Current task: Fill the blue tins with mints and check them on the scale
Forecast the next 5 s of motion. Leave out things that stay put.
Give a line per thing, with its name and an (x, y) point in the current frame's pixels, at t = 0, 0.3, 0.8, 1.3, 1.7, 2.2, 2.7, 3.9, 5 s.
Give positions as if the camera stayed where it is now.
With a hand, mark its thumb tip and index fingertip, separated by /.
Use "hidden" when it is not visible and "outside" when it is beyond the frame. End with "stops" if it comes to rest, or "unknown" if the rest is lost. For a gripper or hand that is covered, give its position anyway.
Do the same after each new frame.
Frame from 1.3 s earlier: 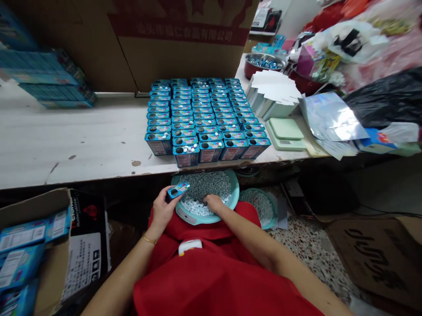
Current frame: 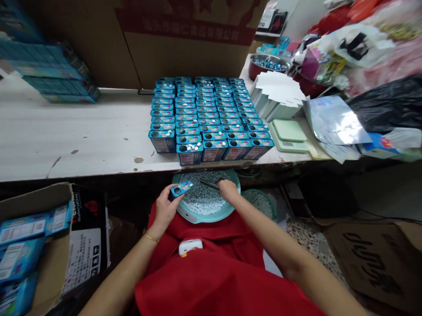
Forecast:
blue mint tin: (181, 189) (179, 189) (182, 189) (188, 189) (189, 188) (174, 186) (168, 186) (158, 167) (162, 148)
narrow metal scoop: (210, 183) (204, 201) (208, 188) (199, 187) (202, 186) (207, 185) hidden (204, 181) (204, 194)
left hand: (183, 195)/(178, 186) (181, 194)/(176, 185) (186, 192)/(182, 183) (191, 193)/(189, 183) (191, 192)/(189, 183) (171, 196)/(168, 181) (168, 195)/(163, 183) (160, 176)/(154, 162) (86, 203)/(74, 199)
right hand: (224, 185)/(219, 186) (212, 202)/(206, 204) (222, 191)/(212, 191) (212, 185)/(208, 184) (211, 185)/(209, 184) (220, 190)/(214, 190) unknown

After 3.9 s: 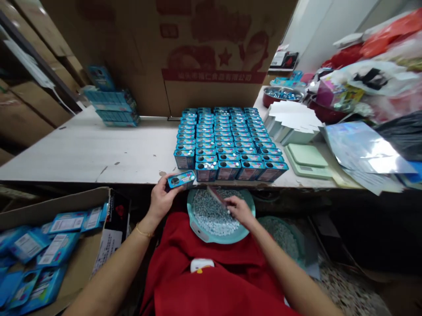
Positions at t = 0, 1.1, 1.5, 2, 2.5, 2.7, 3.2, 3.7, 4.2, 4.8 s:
blue mint tin: (181, 180) (184, 164) stops
blue mint tin: hidden (88, 222) (88, 234) (158, 247) (177, 239) (186, 218) (203, 209) (200, 208) (194, 206) (204, 209)
narrow metal scoop: (218, 197) (217, 211) (219, 213) (225, 201) (216, 217) (215, 215) (218, 201) (229, 200) (225, 201) (220, 203)
left hand: (182, 187)/(178, 176) (117, 206)/(108, 202) (90, 229)/(80, 224) (153, 245)/(157, 226) (175, 256)/(182, 224) (191, 233)/(185, 205) (207, 220)/(203, 196) (204, 219)/(197, 196) (200, 217)/(189, 195) (208, 219)/(202, 196)
right hand: (229, 207)/(222, 203) (219, 222)/(224, 218) (222, 224)/(224, 219) (237, 209)/(233, 207) (217, 220)/(217, 216) (225, 220)/(220, 217) (232, 200)/(225, 201) (238, 201)/(233, 201) unknown

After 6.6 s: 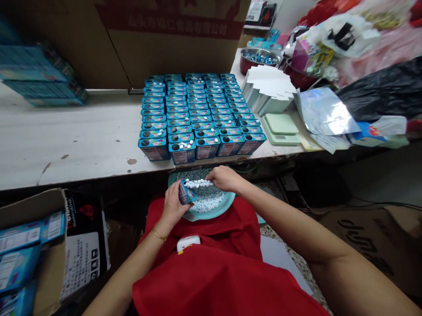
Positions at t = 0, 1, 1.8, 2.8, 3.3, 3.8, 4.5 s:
blue mint tin: (187, 193) (177, 188) (185, 191) (145, 163) (156, 157) stops
narrow metal scoop: (200, 183) hidden (196, 182) (199, 195) (196, 190) (209, 190) (206, 214)
turquoise basin of mints: (203, 193) (203, 193) (203, 193) (203, 193) (203, 193) (202, 190) (202, 205)
left hand: (192, 202)/(182, 181) (185, 199)/(171, 179) (190, 200)/(179, 179) (167, 169)/(128, 159) (162, 164)/(139, 149) (184, 203)/(182, 202) (183, 218)/(183, 216)

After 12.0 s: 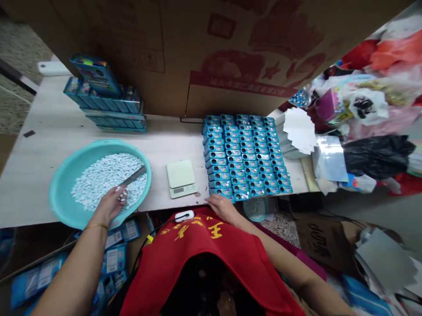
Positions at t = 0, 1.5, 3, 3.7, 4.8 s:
blue mint tin: (221, 192) (221, 201) (178, 174) stops
left hand: (124, 189)/(122, 188) (101, 197)/(100, 194) (103, 196)/(102, 194) (103, 195)/(105, 193) (176, 188)/(181, 180)
right hand: (210, 203)/(205, 200) (225, 208)/(220, 202) (177, 179)/(173, 176) (219, 174)/(217, 171) (177, 178)/(167, 183)

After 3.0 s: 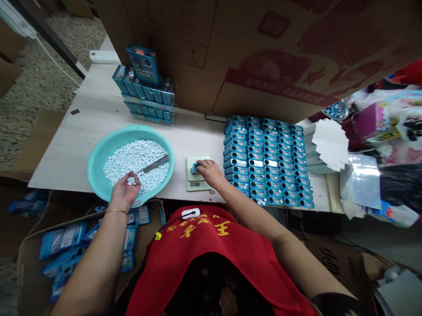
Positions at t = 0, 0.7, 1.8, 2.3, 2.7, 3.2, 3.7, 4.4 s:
left hand: (130, 176)/(130, 173) (130, 175)/(132, 173) (203, 179)/(207, 172) (153, 174)/(153, 172) (150, 184)/(146, 179) (156, 187)/(154, 182) (133, 173)/(132, 173) (131, 174)/(132, 177)
right hand: (199, 171)/(195, 169) (242, 174)/(239, 171) (202, 170)/(191, 174) (202, 167)/(195, 167) (201, 166)/(194, 168) (224, 168)/(223, 166) (206, 170)/(199, 169) (181, 206)/(174, 207)

